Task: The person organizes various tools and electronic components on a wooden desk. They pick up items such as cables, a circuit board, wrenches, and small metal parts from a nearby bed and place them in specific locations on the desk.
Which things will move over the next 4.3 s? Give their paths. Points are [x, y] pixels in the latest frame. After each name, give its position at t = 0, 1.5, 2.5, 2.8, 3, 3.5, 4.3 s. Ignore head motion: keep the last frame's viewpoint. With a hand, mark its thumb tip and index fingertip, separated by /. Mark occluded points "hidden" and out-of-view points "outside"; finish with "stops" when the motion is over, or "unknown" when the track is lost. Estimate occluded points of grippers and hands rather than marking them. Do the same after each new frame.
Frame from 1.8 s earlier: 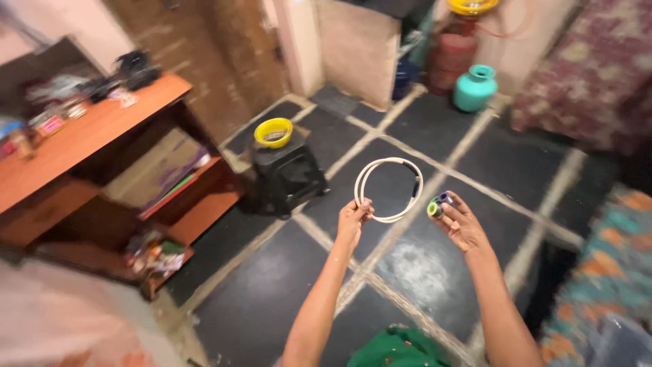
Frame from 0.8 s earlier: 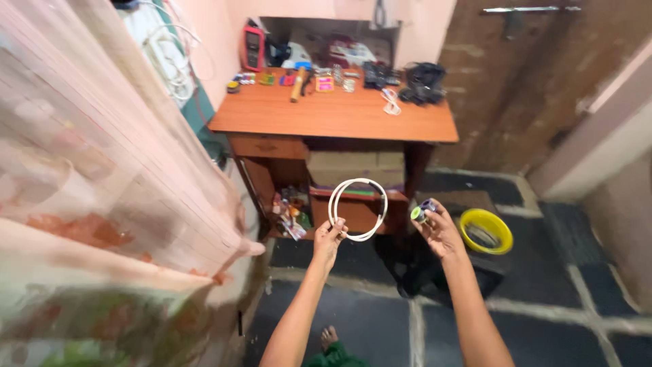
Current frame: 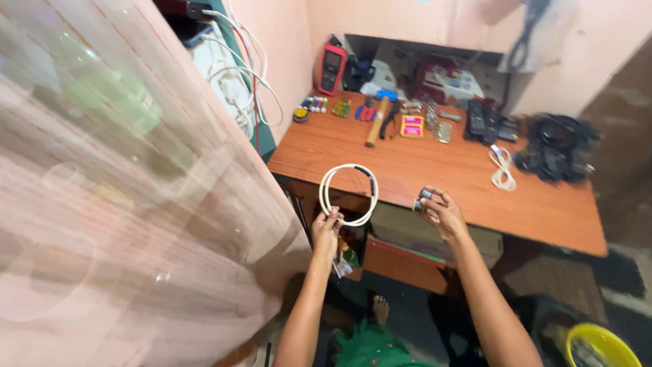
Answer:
coiled white cable: [348, 195] [306, 143] [308, 143] [328, 137] [367, 130] [519, 140] [575, 122]
bunch of small green and purple spools: [423, 200] [318, 119] stops
left hand: [334, 211]/[336, 209] [293, 155]/[296, 159] [295, 157]/[291, 153] [312, 149]/[309, 149] [347, 141]/[345, 140] [481, 150]/[480, 135] [541, 126]/[540, 115]
right hand: [423, 201]/[428, 189] [322, 125]/[316, 103] [330, 135]/[336, 127] [349, 137]/[350, 132] [389, 136]/[391, 129] [544, 160]/[560, 154] [601, 136]/[609, 132]

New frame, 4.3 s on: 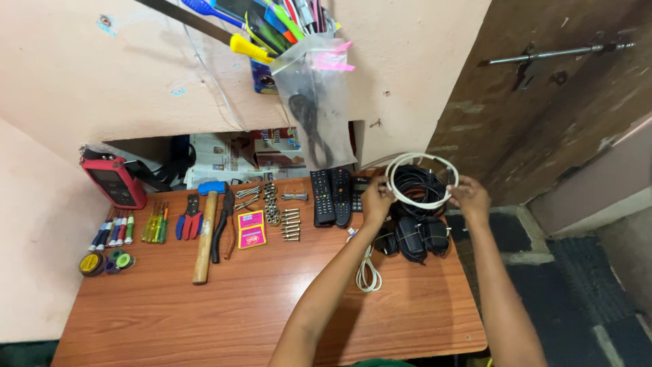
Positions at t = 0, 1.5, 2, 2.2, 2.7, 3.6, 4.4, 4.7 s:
coiled white cable: [422, 180] [407, 181] [403, 181] [403, 181] [405, 181] [410, 178] stops
left hand: [391, 192]/[387, 178] [394, 202]/[387, 195] [390, 205]/[384, 197] [390, 207]/[385, 199] [393, 206]/[387, 193] [396, 228]/[398, 200] outside outside
right hand: [450, 188]/[456, 178] [429, 198]/[443, 179] [423, 208]/[441, 180] [422, 208]/[441, 180] [421, 208]/[445, 181] [427, 269]/[452, 239] outside outside

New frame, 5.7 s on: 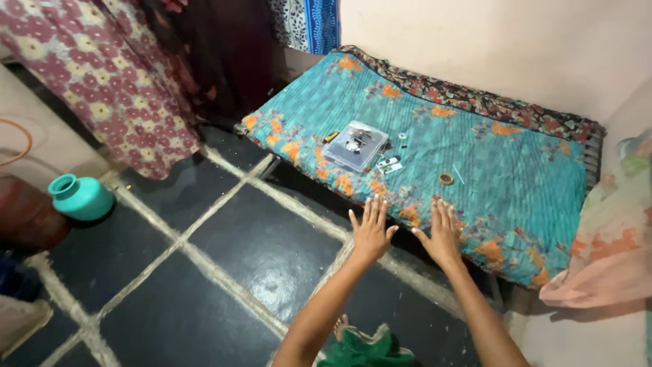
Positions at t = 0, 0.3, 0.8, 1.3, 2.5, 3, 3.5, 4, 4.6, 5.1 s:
white and green circuit board: [389, 165] [389, 165] [389, 165] [389, 165] [388, 171] [330, 181] [250, 323] outside hidden hidden
left hand: [396, 226]/[384, 201] [388, 190]/[377, 167] [383, 185]/[377, 163] [390, 174]/[380, 167] [379, 185]/[376, 181] [327, 193]/[314, 190] [256, 348]/[230, 353] outside unknown
right hand: [413, 230]/[435, 202] [410, 191]/[427, 165] [407, 175]/[420, 158] [402, 166]/[405, 161] [397, 163]/[398, 164] [341, 167]/[338, 165] [259, 304]/[231, 313] outside unknown

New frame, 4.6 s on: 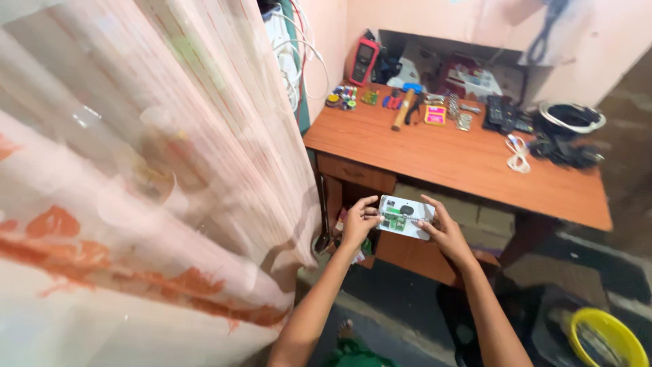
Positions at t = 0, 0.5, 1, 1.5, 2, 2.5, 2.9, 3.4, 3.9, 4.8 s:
white and green circuit board: [405, 217] [388, 152] [357, 135] [339, 113] [334, 113] [336, 110] [335, 113] [335, 113] hidden hidden
left hand: [383, 219]/[377, 198] [371, 160]/[365, 146] [341, 137]/[340, 134] [324, 113]/[324, 106] [324, 120]/[325, 113] [332, 113]/[332, 109] [343, 128]/[335, 116] [306, 152]/[285, 134] outside unknown
right hand: [419, 224]/[423, 199] [398, 154]/[408, 142] [370, 137]/[371, 130] [349, 114]/[349, 113] [344, 109]/[345, 110] [346, 108]/[349, 101] [349, 122]/[356, 110] [305, 142]/[314, 109] outside unknown

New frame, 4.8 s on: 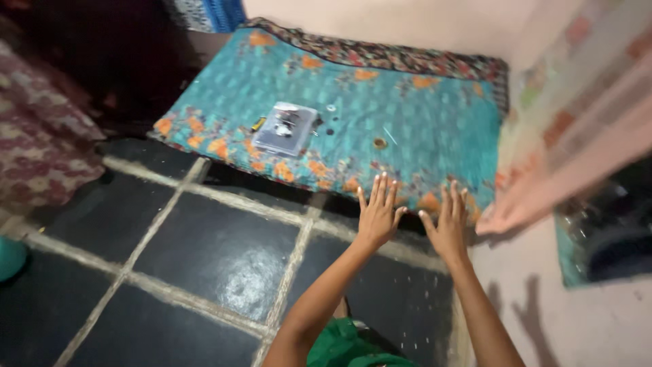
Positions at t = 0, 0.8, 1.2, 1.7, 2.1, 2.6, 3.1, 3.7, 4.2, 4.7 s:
long ring wrench: hidden hidden [317, 130] [317, 130] [317, 130] [319, 129] [320, 132] [323, 134] [324, 131] [332, 117]
bunch of small open-ended wrenches: hidden hidden hidden [319, 126] [319, 126] [319, 128] [329, 139] [338, 131] [339, 128] [345, 116]
left hand: [405, 207]/[393, 180] [339, 141]/[329, 123] [330, 127]/[320, 112] [325, 143]/[320, 134] [324, 144]/[321, 137] [322, 147]/[321, 150] [321, 147]/[322, 148] [324, 145]/[320, 146] [327, 142]/[324, 142] [335, 128]/[335, 128]
right hand: [420, 212]/[445, 185] [347, 129]/[351, 104] [340, 118]/[338, 99] [338, 128]/[335, 119] [326, 134]/[319, 128] [323, 131]/[319, 129] [333, 138]/[333, 137] [335, 133]/[337, 136] [336, 130]/[339, 133] [345, 116]/[343, 119]

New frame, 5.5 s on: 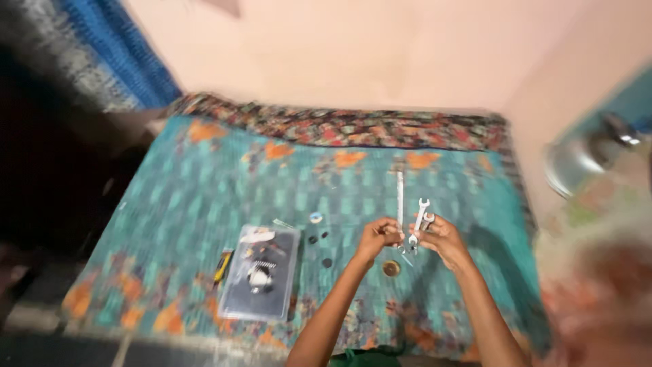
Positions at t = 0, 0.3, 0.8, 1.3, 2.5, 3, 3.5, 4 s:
long ring wrench: [400, 207] [513, 260] outside hidden hidden hidden hidden hidden
bunch of small open-ended wrenches: [420, 225] [527, 290] outside hidden hidden hidden hidden hidden
left hand: [400, 236]/[400, 228] [490, 290]/[495, 281] outside unknown
right hand: [417, 233]/[416, 215] [526, 292]/[523, 281] outside unknown

